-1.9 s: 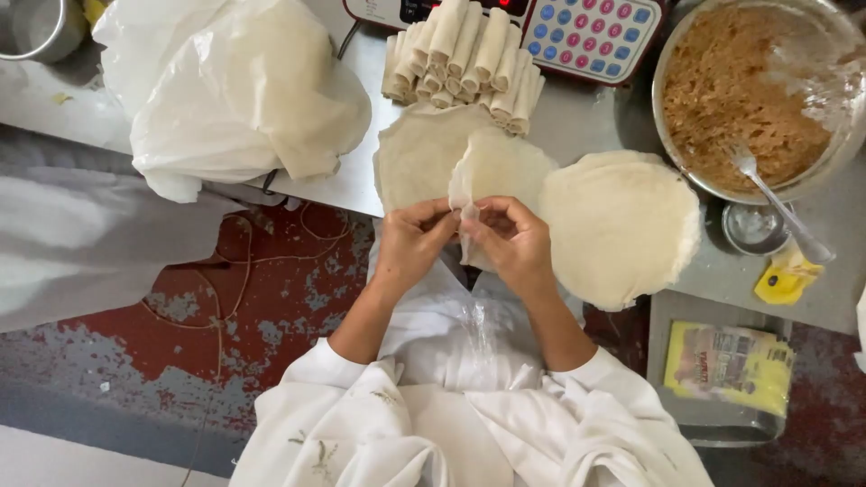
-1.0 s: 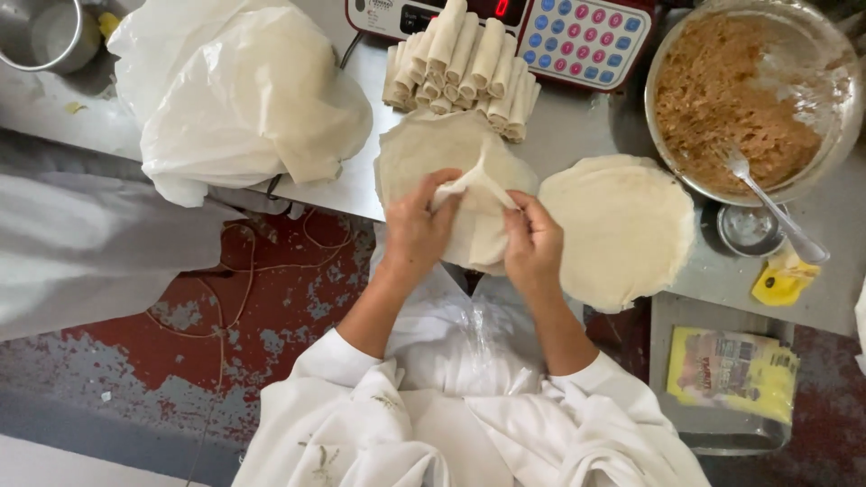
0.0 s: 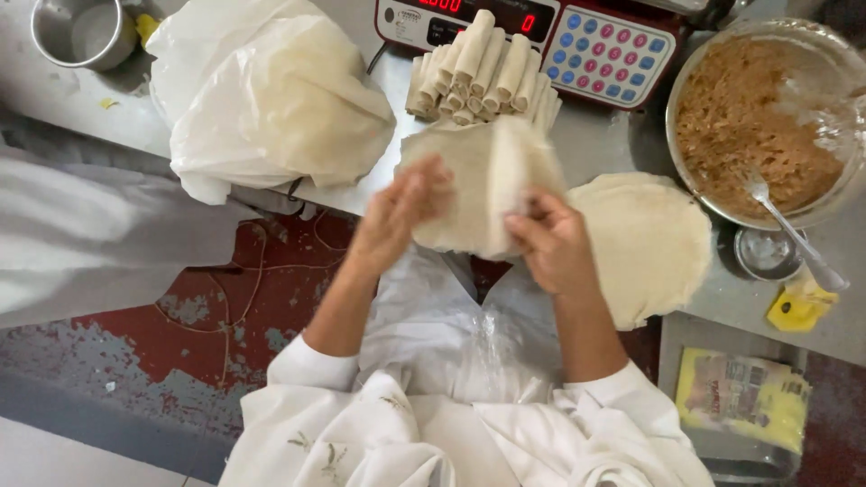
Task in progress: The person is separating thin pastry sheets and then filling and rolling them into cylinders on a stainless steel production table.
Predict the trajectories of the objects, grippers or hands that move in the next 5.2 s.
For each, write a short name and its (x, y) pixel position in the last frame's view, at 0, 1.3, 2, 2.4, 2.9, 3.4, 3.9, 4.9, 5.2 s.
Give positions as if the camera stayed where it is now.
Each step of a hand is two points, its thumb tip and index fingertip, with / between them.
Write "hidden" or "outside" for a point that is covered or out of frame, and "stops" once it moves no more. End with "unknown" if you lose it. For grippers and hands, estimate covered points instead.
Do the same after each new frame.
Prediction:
torn pastry sheet: (521, 183) (481, 188) (476, 203) (482, 223) (490, 224) (504, 203) (469, 179) (457, 115) (312, 90)
left hand: (420, 180)/(439, 156) (439, 216)/(432, 191) (440, 214)/(445, 192) (466, 231)/(465, 203) (458, 208)/(463, 193) (423, 162)/(437, 164) (463, 174)/(462, 195) (421, 146)/(408, 91) (256, 88)/(184, 45)
right hand: (509, 220)/(521, 198) (501, 211)/(491, 211) (513, 208)/(509, 204) (502, 220)/(493, 212) (518, 213)/(509, 206) (607, 190)/(595, 198) (492, 212)/(498, 162) (501, 212)/(526, 158) (457, 237)/(449, 231)

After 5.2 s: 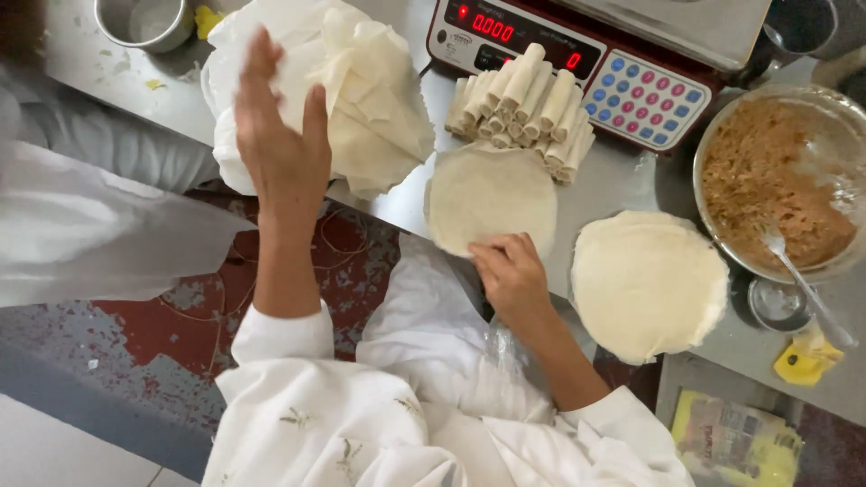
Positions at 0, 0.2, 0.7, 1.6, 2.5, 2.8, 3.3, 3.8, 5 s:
thin stack of round pastry sheets: (490, 200) (478, 204) (494, 221) (504, 240) (516, 233) (548, 241) (549, 254) (607, 253) (553, 218)
left hand: (315, 84)/(258, 34) (398, 224)/(418, 249) (464, 260)/(464, 249) (457, 242)/(468, 233) (508, 227)/(493, 215) (497, 220)/(492, 215) (503, 218)/(496, 221) (461, 165)/(460, 188) (502, 245)/(502, 238)
right hand: (477, 252)/(471, 246) (472, 258)/(472, 253) (474, 259)/(476, 262) (531, 245)/(528, 229) (528, 246)/(536, 238) (582, 235)/(582, 224) (580, 244)/(577, 232) (650, 237)/(637, 243) (500, 266)/(514, 241)

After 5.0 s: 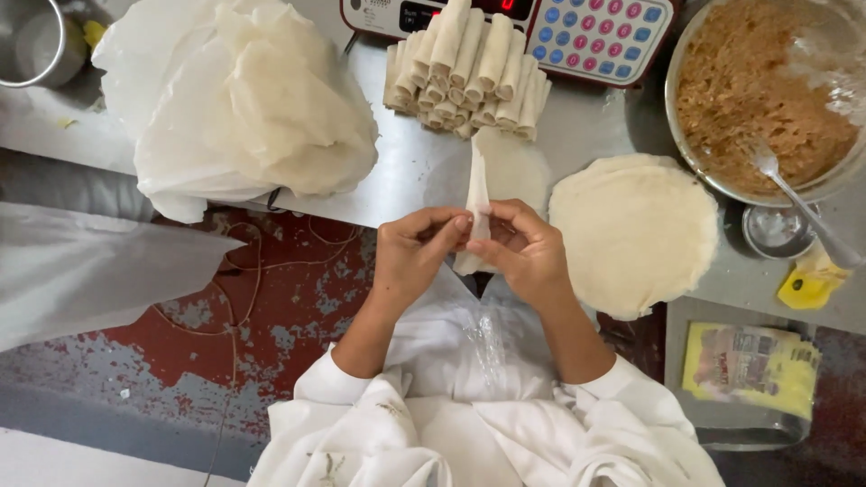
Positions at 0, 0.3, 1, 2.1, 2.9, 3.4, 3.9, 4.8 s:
thin stack of round pastry sheets: (501, 189) (484, 191) (476, 198) (455, 187) (510, 197) (507, 196) (507, 193) (501, 212)
round pastry sheet: hidden hidden (484, 204) (654, 223) (636, 227) stops
left hand: (466, 220)/(466, 212) (465, 265)/(430, 202) (423, 220)/(424, 196) (368, 120)/(382, 138) (480, 255)/(475, 242) (489, 256)/(467, 226) (478, 242)/(469, 224) (442, 224)/(443, 221)
right hand: (470, 242)/(481, 212) (476, 230)/(470, 194) (504, 210)/(498, 205) (729, 210)/(714, 196) (485, 257)/(495, 237) (483, 238)/(474, 229) (483, 233)/(478, 235) (522, 205)/(514, 203)

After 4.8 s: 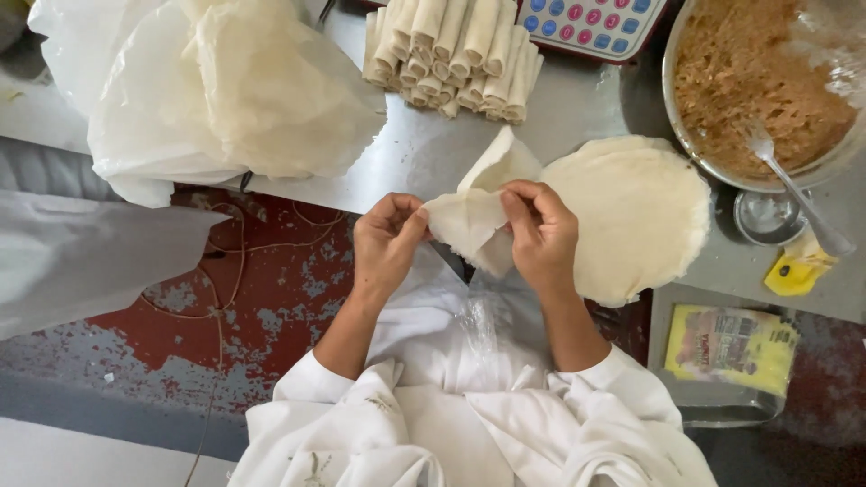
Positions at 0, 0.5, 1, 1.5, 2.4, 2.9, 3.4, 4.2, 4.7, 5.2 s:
thin stack of round pastry sheets: (487, 200) (495, 204) (488, 194) (474, 173) (474, 164) (476, 169) (470, 188) (480, 181) (466, 198) (413, 183)
round pastry sheet: hidden hidden (559, 202) (748, 191) (624, 218) (624, 218) (624, 218) (624, 218) (624, 218) hidden
left hand: (426, 213)/(428, 209) (482, 202)/(486, 195) (449, 158)/(451, 167) (413, 141)/(423, 146) (424, 206)/(413, 185) (446, 228)/(426, 205) (408, 193)/(396, 166) (470, 198)/(442, 152) (419, 160)/(429, 171) (323, 142)/(345, 147)
right hand: (509, 193)/(501, 192) (492, 203)/(496, 187) (620, 185)/(595, 187) (818, 171)/(780, 176) (450, 199)/(444, 185) (443, 209)/(441, 211) (471, 188)/(464, 186) (459, 193)/(464, 174) (520, 172)/(510, 164) (644, 163)/(640, 146)

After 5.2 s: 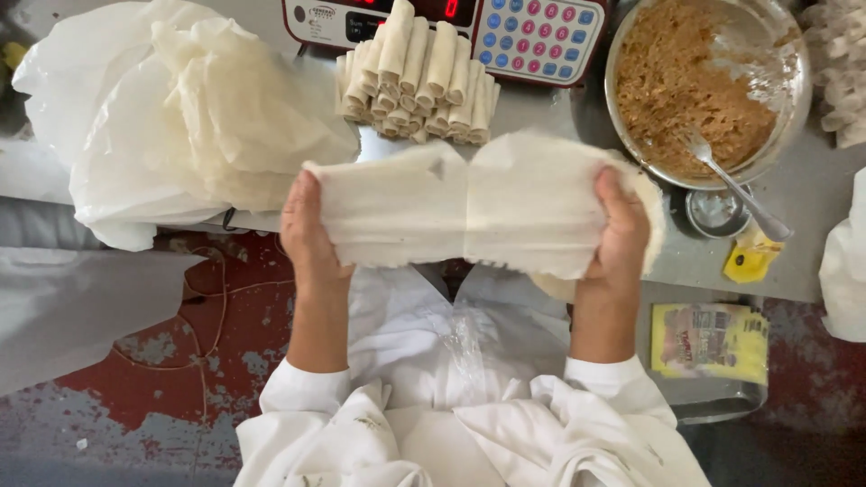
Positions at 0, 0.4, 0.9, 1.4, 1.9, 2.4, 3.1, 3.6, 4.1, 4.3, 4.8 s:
stack of round pastry sheets: (647, 223) (647, 223) (557, 196) (509, 209) (506, 225) (490, 251) (452, 201) (455, 199) (460, 205) (447, 216) (477, 207)
thin stack of round pastry sheets: (392, 207) (472, 211) hidden hidden hidden hidden hidden hidden hidden hidden hidden
round pastry sheet: hidden hidden hidden hidden hidden (599, 244) (564, 211) stops
round pastry sheet: hidden hidden hidden hidden hidden hidden hidden hidden hidden (463, 220) (702, 242)
left hand: (305, 175)/(326, 178) (505, 246)/(487, 190) (376, 196)/(401, 176) (460, 226)/(461, 217) (471, 240)/(482, 239) (457, 231)/(450, 228) (425, 245)/(418, 232) (436, 246)/(416, 225) (431, 245)/(432, 234) (393, 226)/(399, 221) (420, 195)/(400, 215)
right hand: (599, 174)/(595, 160) (482, 243)/(510, 185) (554, 262)/(548, 233) (457, 283)/(493, 208) (537, 228)/(522, 261) (647, 227)/(654, 234) (409, 271)/(422, 230) (425, 254)/(429, 237) (459, 228)/(454, 226) (476, 219)/(468, 218) (811, 255)/(820, 233)

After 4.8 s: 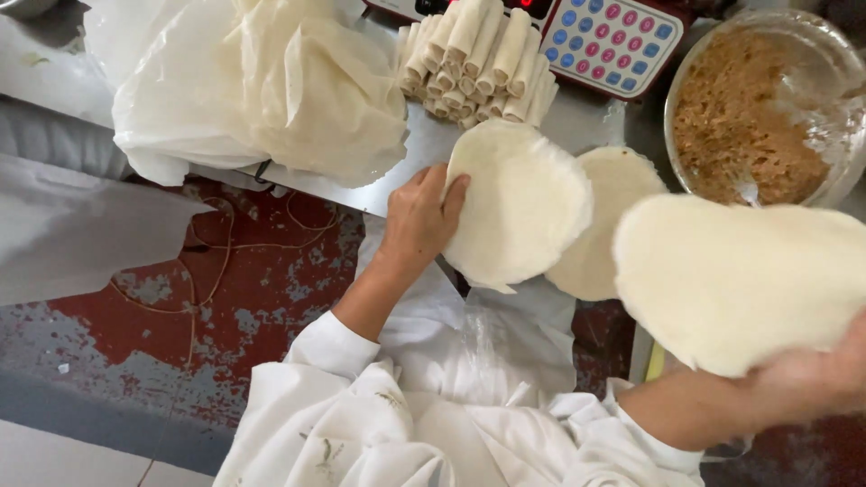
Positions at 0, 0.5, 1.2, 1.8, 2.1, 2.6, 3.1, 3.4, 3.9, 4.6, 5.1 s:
stack of round pastry sheets: (516, 203) (478, 197) (477, 188) (474, 192) (483, 206) (490, 218) (492, 185) (488, 192) (446, 181) (446, 178) (440, 199)
round pastry sheet: (737, 277) (603, 211) stops
pastry sheet with holes: hidden hidden hidden (471, 221) (481, 225) (494, 213) (601, 213) (630, 245) (580, 58) (334, 86) (334, 86)
left hand: (462, 180)/(438, 197) (429, 226)/(429, 214) (456, 231)/(441, 211) (440, 203)/(434, 185) (447, 208)/(447, 201) (475, 205)/(486, 203) (431, 162)/(442, 166) (421, 163)/(424, 173) (347, 168)/(385, 169) (388, 221)/(390, 212) (395, 225)/(389, 230)
right hand: (856, 307)/outside (482, 230)/(483, 207) (453, 228)/(454, 222) (494, 208)/(485, 214) (494, 198)/(486, 191) (478, 208)/(486, 189) (671, 209)/(662, 207) (734, 242)/(722, 238) (596, 150)/(582, 66) (407, 229)/(410, 207) (446, 213)/(447, 216)

